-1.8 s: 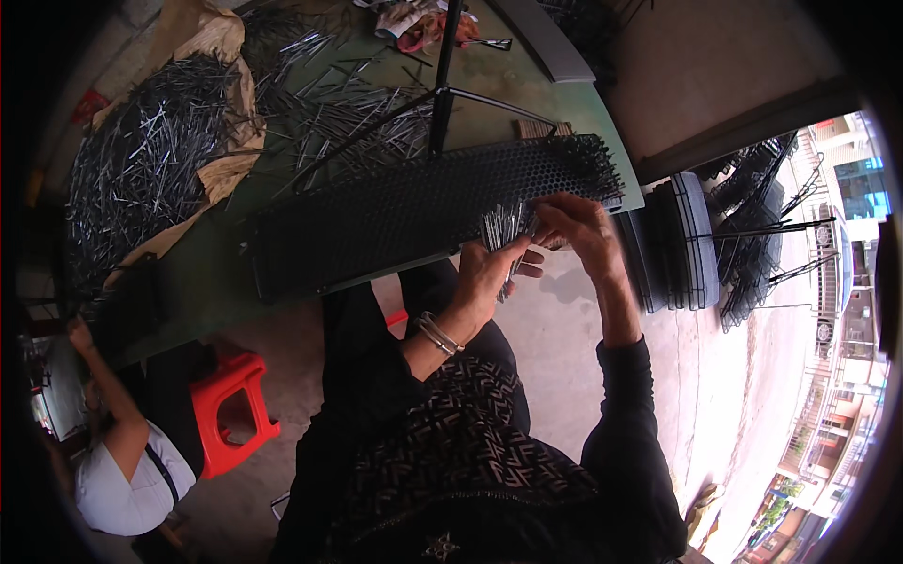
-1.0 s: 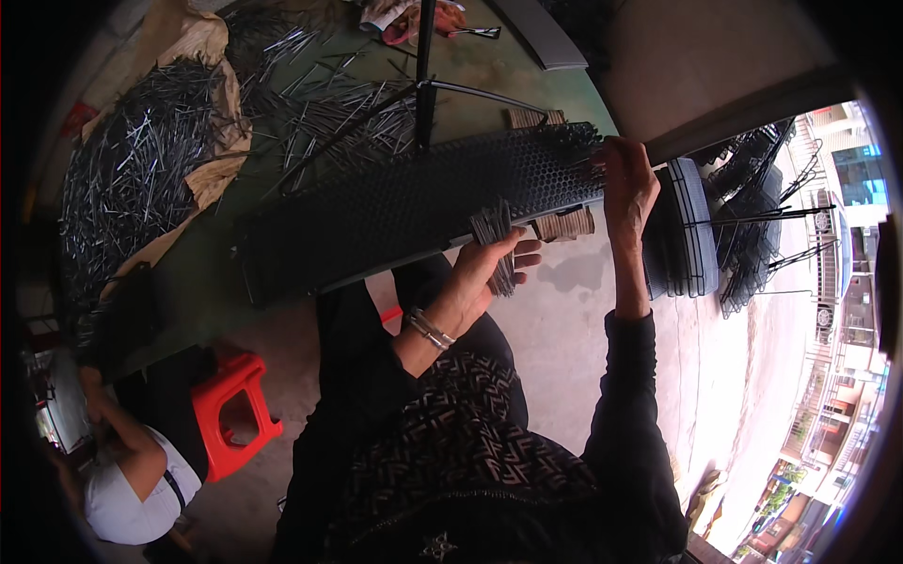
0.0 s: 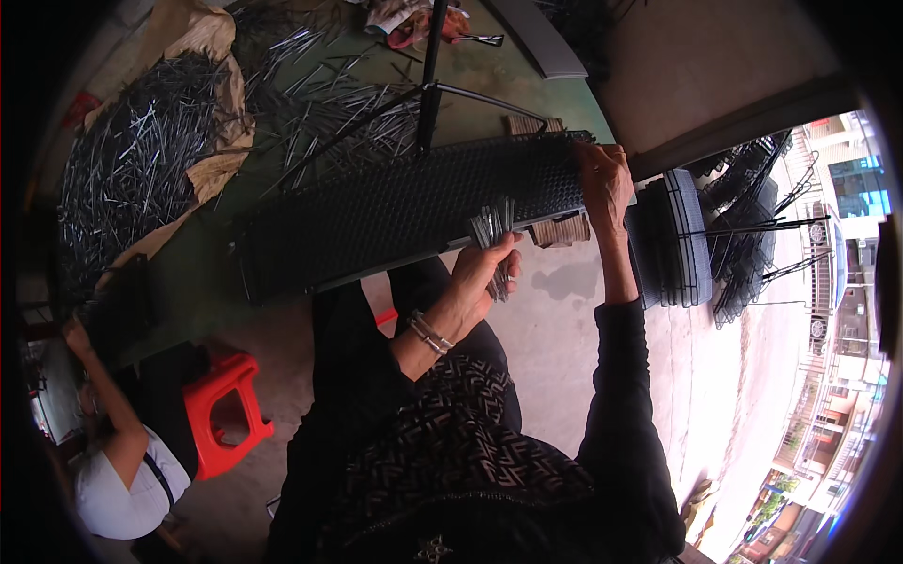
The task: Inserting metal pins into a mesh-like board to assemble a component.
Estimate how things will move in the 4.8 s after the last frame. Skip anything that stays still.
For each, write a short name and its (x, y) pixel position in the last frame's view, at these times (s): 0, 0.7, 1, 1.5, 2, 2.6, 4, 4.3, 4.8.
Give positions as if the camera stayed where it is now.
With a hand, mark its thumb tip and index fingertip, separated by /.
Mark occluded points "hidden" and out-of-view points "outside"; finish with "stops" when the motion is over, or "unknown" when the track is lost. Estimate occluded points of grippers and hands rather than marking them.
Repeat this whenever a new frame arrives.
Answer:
right hand: (582, 149)/(581, 141) (532, 213)/(531, 220) (541, 217)/(536, 221) (619, 164)/(614, 161) (613, 160)/(609, 159) (592, 162)/(589, 156) (542, 210)/(533, 214) (576, 203)/(566, 202) (628, 177)/(626, 173)

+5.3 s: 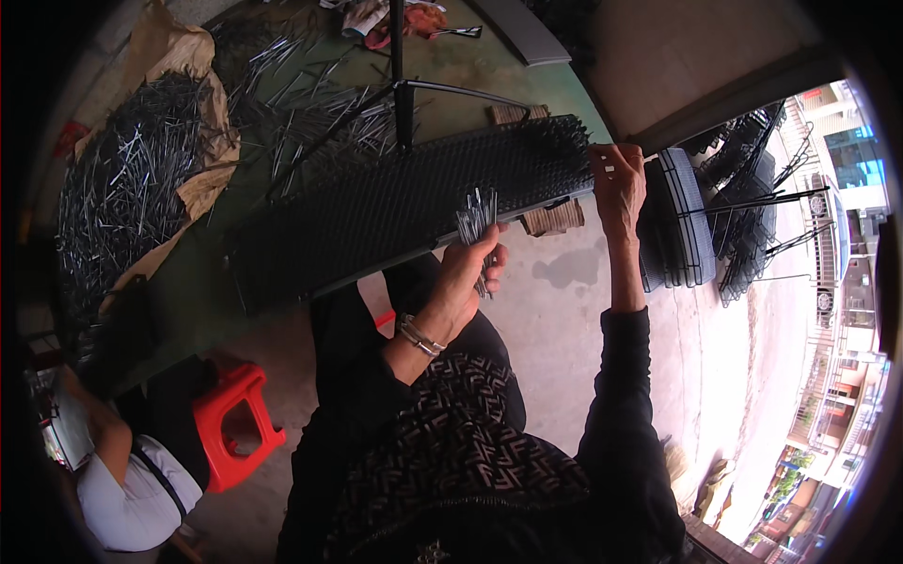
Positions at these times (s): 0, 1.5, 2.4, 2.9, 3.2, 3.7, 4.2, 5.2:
right hand: (595, 155)/(596, 150) (627, 171)/(624, 166) (596, 164)/(598, 154) (516, 204)/(516, 215) (520, 203)/(520, 212) (565, 118)/(563, 117) (529, 119)/(533, 113) (575, 150)/(572, 144)

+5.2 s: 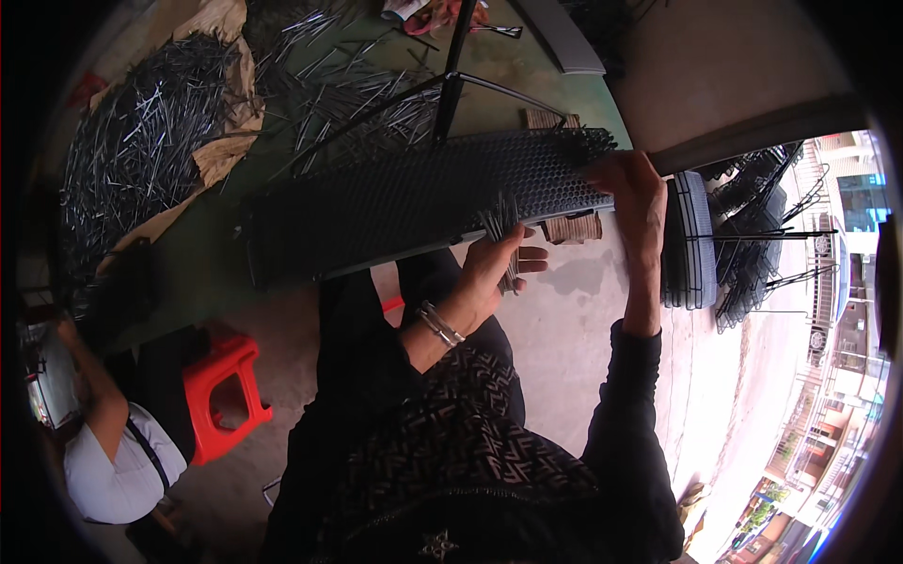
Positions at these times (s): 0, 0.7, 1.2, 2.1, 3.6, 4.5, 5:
right hand: (607, 166)/(603, 160) (590, 142)/(590, 133) (572, 151)/(570, 148) (546, 209)/(548, 221) (614, 151)/(610, 149) (594, 149)/(592, 142) (543, 201)/(537, 209)

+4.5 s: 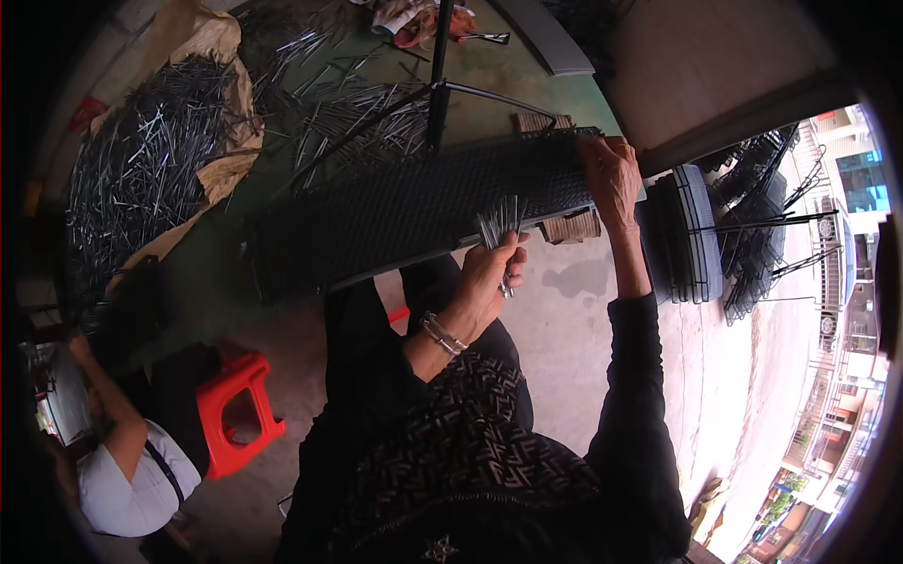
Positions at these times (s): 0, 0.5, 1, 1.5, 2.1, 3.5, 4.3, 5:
bundle of metal pins: (501, 238) (501, 238) (501, 243) (498, 245) (503, 242) (519, 238) (526, 239) (509, 249)
left hand: (516, 235)/(524, 242) (522, 231)/(532, 238) (527, 242)/(531, 239) (521, 234)/(529, 237) (518, 230)/(529, 236) (538, 244)/(542, 257) (550, 247)/(553, 253) (522, 236)/(534, 247)
right hand: (586, 148)/(584, 141) (538, 203)/(533, 211) (547, 207)/(540, 213) (632, 164)/(627, 160) (619, 162)/(614, 155) (552, 209)/(546, 222) (580, 226)/(570, 224) (637, 183)/(635, 178)

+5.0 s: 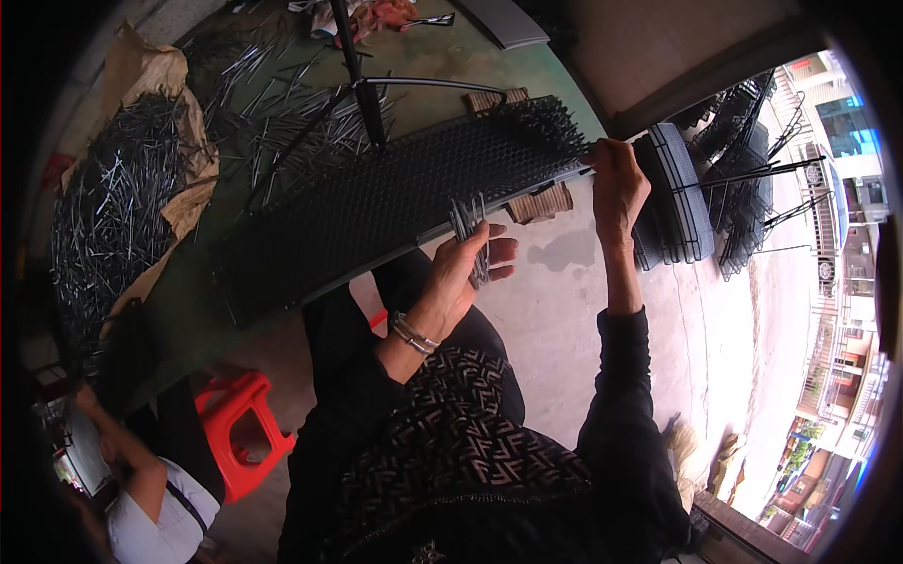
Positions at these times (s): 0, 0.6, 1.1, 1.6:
bundle of metal pins: (473, 235) (462, 232) (464, 225) (459, 223)
right hand: (602, 147)/(599, 142) (584, 144)/(580, 137) (576, 145)/(577, 136) (496, 191)/(492, 196)

